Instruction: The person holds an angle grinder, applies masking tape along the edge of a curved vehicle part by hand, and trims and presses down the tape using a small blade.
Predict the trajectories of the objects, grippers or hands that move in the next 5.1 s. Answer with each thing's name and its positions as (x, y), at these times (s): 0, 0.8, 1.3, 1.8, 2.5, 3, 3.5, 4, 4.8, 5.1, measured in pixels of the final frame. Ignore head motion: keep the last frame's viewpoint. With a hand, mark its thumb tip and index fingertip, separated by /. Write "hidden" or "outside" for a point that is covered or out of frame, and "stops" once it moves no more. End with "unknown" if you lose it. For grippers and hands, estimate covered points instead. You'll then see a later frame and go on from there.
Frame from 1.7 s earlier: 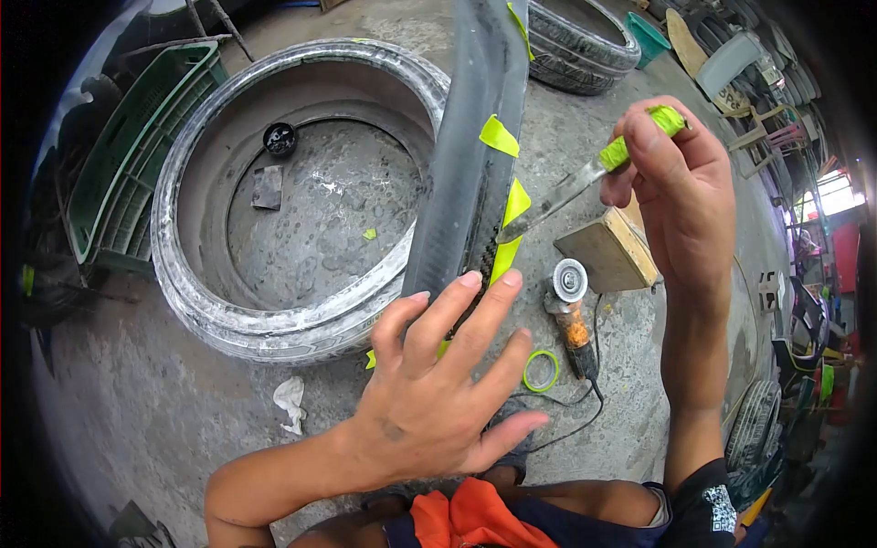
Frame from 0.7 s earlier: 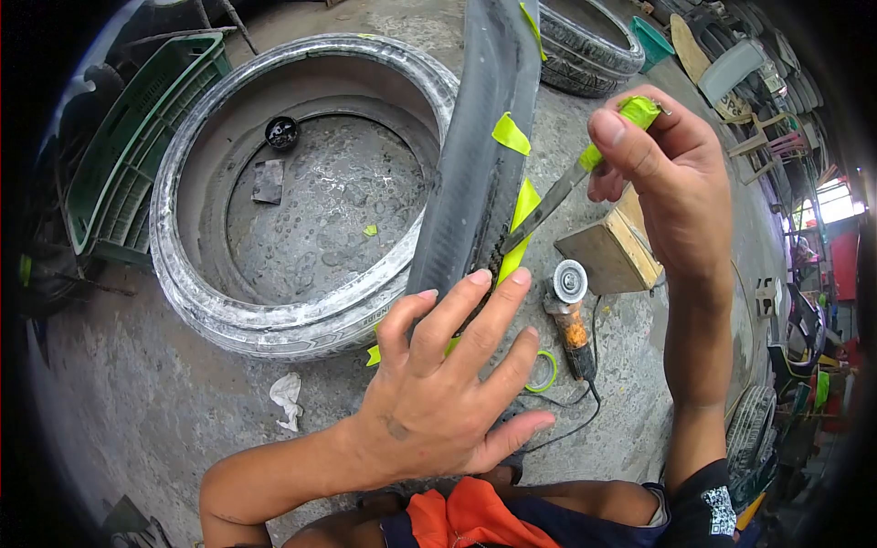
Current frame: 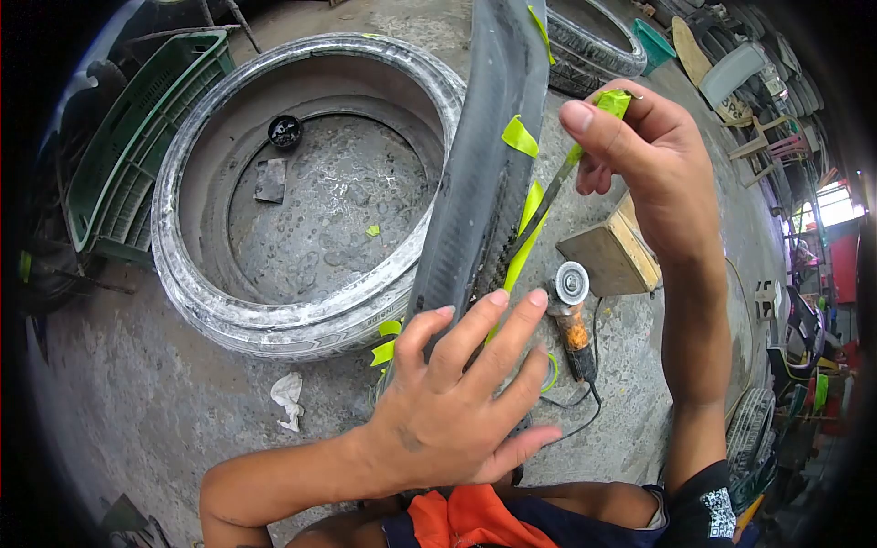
small blade with green-taped handle: (569, 167) (545, 177) (535, 188) (533, 187) (660, 145) (632, 235) (584, 237) (566, 226) (559, 211) (567, 201)
long strip of neon green masking tape: (525, 238) (525, 238) (525, 238) (525, 238) (525, 238) (525, 238) (507, 271) stops
left hand: (549, 434)/(529, 363) (527, 455)/(507, 386) (524, 455)/(504, 384) (526, 455)/(505, 384) (519, 454)/(496, 383) (507, 450)/(481, 389) (506, 433)/(477, 375) (504, 430)/(472, 375) (505, 427)/(471, 375) (471, 403)/(472, 362)
right hand: (567, 111)/(572, 132) (525, 119)/(542, 141) (504, 136)/(535, 162) (505, 144)/(532, 163) (719, 84)/(691, 83) (602, 224)/(588, 192) (542, 216)/(531, 203) (526, 215)/(519, 199) (528, 204)/(524, 189) (522, 200)/(530, 180)

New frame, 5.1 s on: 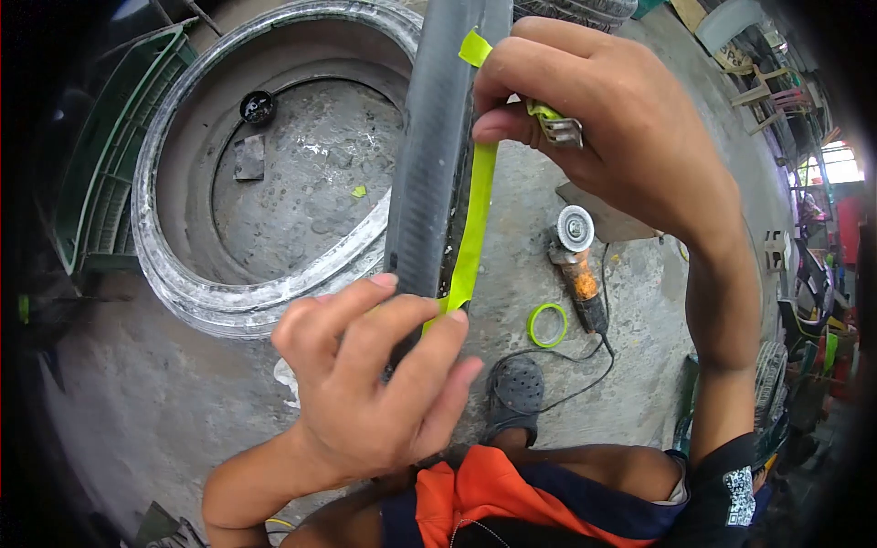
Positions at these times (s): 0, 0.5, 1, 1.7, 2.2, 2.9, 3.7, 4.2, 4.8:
small blade with green-taped handle: (551, 122) (530, 125) (514, 123) (535, 107) (542, 105) (530, 102) (583, 117) (576, 120) (582, 115)
long strip of neon green masking tape: (477, 216) (477, 206) (475, 209) (491, 195) (491, 207) (487, 210) (487, 209) (485, 207) (499, 218)
left hand: (461, 374)/(454, 327) (464, 358)/(466, 290) (461, 361)/(462, 293) (452, 279)/(449, 261) (438, 320)/(434, 316) (442, 325)/(438, 318) (444, 323)/(444, 314) (438, 324)/(442, 304) (459, 361)/(448, 354)
right hand: (495, 126)/(500, 99) (506, 120)/(537, 90) (536, 110)/(540, 96) (521, 118)/(544, 89) (549, 113)/(568, 99) (535, 115)/(563, 104) (520, 122)/(536, 104) (517, 126)/(535, 107) (515, 126)/(515, 102)

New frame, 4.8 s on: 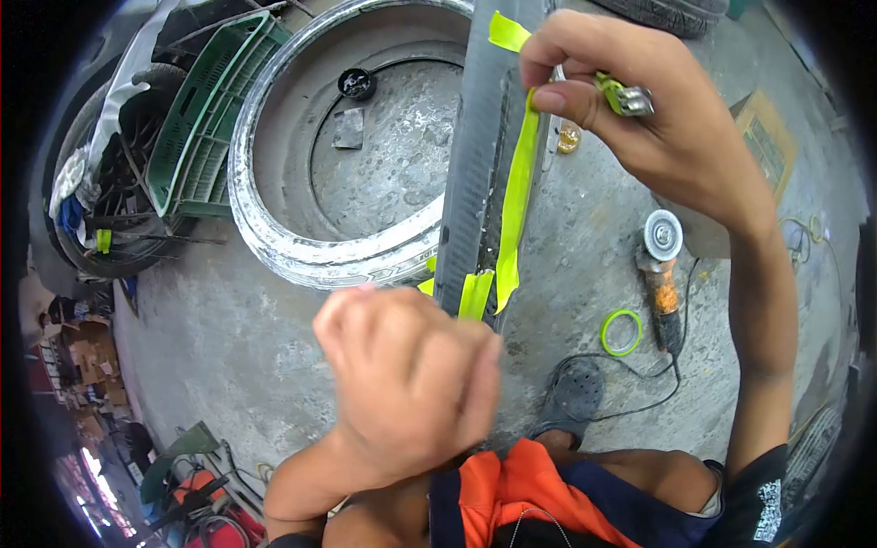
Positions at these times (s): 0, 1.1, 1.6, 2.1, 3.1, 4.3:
small blade with green-taped handle: (617, 95) (600, 67) (601, 67) (586, 51) (569, 54) (587, 27)
left hand: (480, 338)/(464, 327) (481, 290)/(462, 299) (482, 286)/(464, 297) (482, 281)/(468, 303) (478, 276)/(462, 303) (476, 293)/(489, 206)
right hand: (543, 107)/(541, 82) (518, 90)/(526, 75) (518, 87)/(531, 78) (510, 92)/(532, 87) (511, 89)/(527, 74) (518, 86)/(569, 76)

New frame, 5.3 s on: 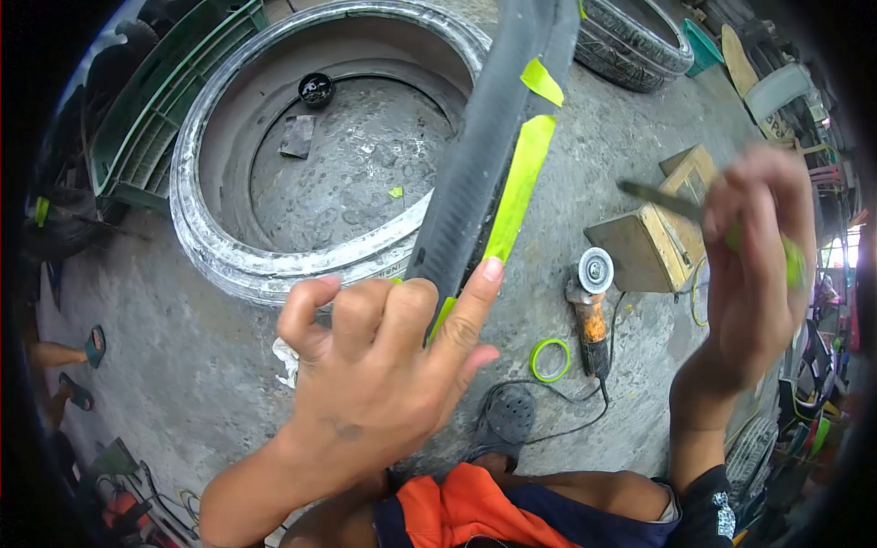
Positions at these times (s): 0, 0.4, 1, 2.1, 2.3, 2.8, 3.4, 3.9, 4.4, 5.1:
small blade with green-taped handle: (713, 219) (646, 317) (595, 282) (651, 196) (654, 214) (678, 239) (680, 253) (683, 270) (668, 282) (560, 299)
left hand: (466, 354)/(477, 270) (467, 356)/(476, 272) (457, 356)/(476, 272) (474, 345)/(479, 260) (479, 340)/(483, 254) (471, 358)/(476, 275) (450, 358)/(469, 299) (541, 238)/(556, 136) (498, 242)/(526, 166) (202, 283)/(230, 307)
right hand: (736, 195)/(713, 158) (636, 347)/(638, 325) (602, 327)/(604, 301) (674, 231)/(661, 203) (675, 247)/(666, 222) (697, 272)/(688, 246) (696, 280)/(685, 257) (697, 291)/(688, 273) (681, 296)/(671, 283) (558, 306)/(559, 298)

